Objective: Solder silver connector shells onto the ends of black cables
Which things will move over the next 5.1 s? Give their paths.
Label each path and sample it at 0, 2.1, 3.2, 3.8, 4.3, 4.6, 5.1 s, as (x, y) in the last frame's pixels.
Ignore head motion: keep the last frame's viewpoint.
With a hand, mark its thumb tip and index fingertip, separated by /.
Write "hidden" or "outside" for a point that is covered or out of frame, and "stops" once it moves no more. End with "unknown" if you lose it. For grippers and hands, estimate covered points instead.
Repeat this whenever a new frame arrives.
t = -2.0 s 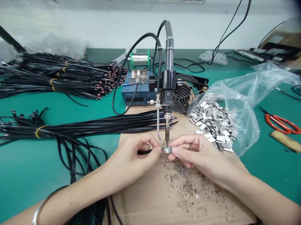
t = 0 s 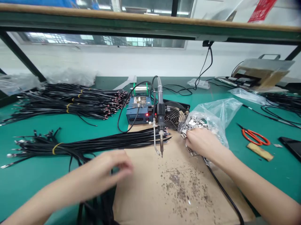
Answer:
black flat cable: hidden hidden (131, 197) (131, 197) (133, 193) (134, 179) (142, 158)
silver connector shell: hidden hidden (186, 181) (159, 197) (158, 194) (173, 183) (164, 156)
right hand: (192, 137)/(191, 142) (167, 200)/(171, 209) (175, 173)/(182, 187) (152, 189)/(158, 191) (153, 183)/(161, 195) (165, 183)/(167, 180) (159, 157)/(164, 156)

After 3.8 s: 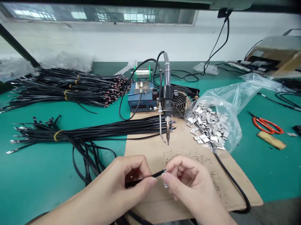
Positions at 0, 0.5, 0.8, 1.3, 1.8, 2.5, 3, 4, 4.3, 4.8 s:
black flat cable: (135, 182) (138, 179) (138, 166) (146, 145) (149, 146) stops
silver connector shell: (166, 183) (164, 181) (179, 169) (169, 143) stops
left hand: (154, 178)/(141, 190) (159, 174)/(154, 183) (157, 160)/(150, 171) (161, 144)/(156, 149) (162, 145)/(157, 151) stops
right hand: (157, 176)/(164, 177) (159, 170)/(168, 182) (171, 169)/(173, 166) (164, 144)/(169, 143) (168, 143)/(168, 142) (170, 143)/(169, 143) (169, 144)/(169, 143) (168, 146)/(168, 144) stops

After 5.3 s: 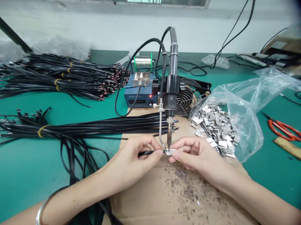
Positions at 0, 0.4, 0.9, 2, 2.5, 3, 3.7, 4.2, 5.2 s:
black flat cable: (146, 153) (147, 153) (148, 152) (147, 152) (146, 152) (147, 153) (146, 152) (146, 153) (149, 158)
silver connector shell: (172, 152) (171, 152) (170, 152) (171, 152) (173, 152) (171, 152) (171, 153) (172, 154) (175, 161)
left hand: (163, 150)/(162, 160) (162, 152)/(160, 160) (162, 152)/(161, 161) (163, 151)/(160, 161) (163, 150)/(160, 161) (163, 151)/(161, 161) (162, 151)/(160, 161) (164, 151)/(160, 161) (167, 160)/(163, 168)
right hand: (166, 156)/(169, 153) (167, 156)/(169, 152) (168, 156)/(170, 152) (168, 155)/(170, 155) (169, 154)/(171, 154) (168, 156)/(170, 153) (167, 157)/(168, 155) (168, 158)/(169, 157) (173, 166)/(173, 166)

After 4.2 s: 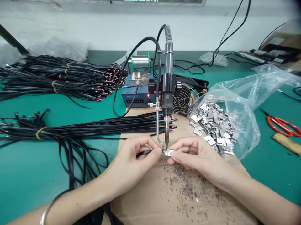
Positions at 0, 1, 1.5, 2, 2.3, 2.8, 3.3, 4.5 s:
black flat cable: (144, 153) (147, 157) (140, 191) (151, 215) stops
silver connector shell: (170, 153) (172, 160) (179, 220) outside outside outside outside hidden
black flat cable: (117, 139) (117, 139) (117, 139) (117, 139) (130, 146) (154, 212) (149, 214) (145, 215)
silver connector shell: hidden hidden hidden hidden hidden (196, 150) (172, 201) (154, 219)
left hand: (162, 150)/(158, 160) (165, 159)/(161, 167) (156, 196)/(159, 200) (124, 158)/(124, 166) (126, 139)/(120, 146) (161, 206)/(153, 224) (152, 209)/(144, 224) (148, 201)/(137, 221)
right hand: (166, 157)/(167, 156) (171, 165)/(171, 165) (193, 157)/(189, 156) (199, 130)/(199, 134) (204, 128)/(201, 134) (197, 154)/(188, 153) (157, 204)/(165, 204) (146, 204)/(152, 207)

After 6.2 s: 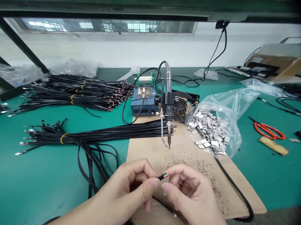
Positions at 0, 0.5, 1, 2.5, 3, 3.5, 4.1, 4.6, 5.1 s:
black flat cable: (159, 178) (160, 182) (160, 193) (149, 145) (151, 149) stops
silver connector shell: (164, 190) (166, 192) (170, 205) (173, 147) (170, 146) (171, 147) stops
left hand: (162, 177)/(155, 190) (160, 182)/(156, 196) (159, 196)/(154, 209) (161, 147)/(159, 150) (164, 148)/(161, 154) stops
right hand: (157, 182)/(162, 179) (160, 179)/(171, 189) (161, 190)/(171, 194) (169, 151)/(171, 147) (166, 148)/(170, 146) (167, 147)/(169, 147) (167, 146)/(170, 147) (170, 146)/(171, 148) (171, 146)/(171, 148)

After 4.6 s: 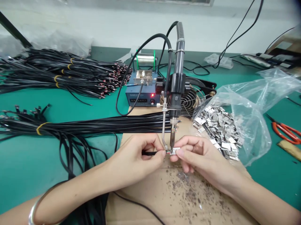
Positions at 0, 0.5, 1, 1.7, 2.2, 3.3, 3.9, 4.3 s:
right hand: (172, 151)/(173, 151) (174, 151)/(173, 151) (172, 152)/(173, 151) (171, 153)/(173, 151) (172, 154)/(172, 152) (172, 154)/(173, 154) (169, 158)/(172, 154) (170, 157)/(171, 155)

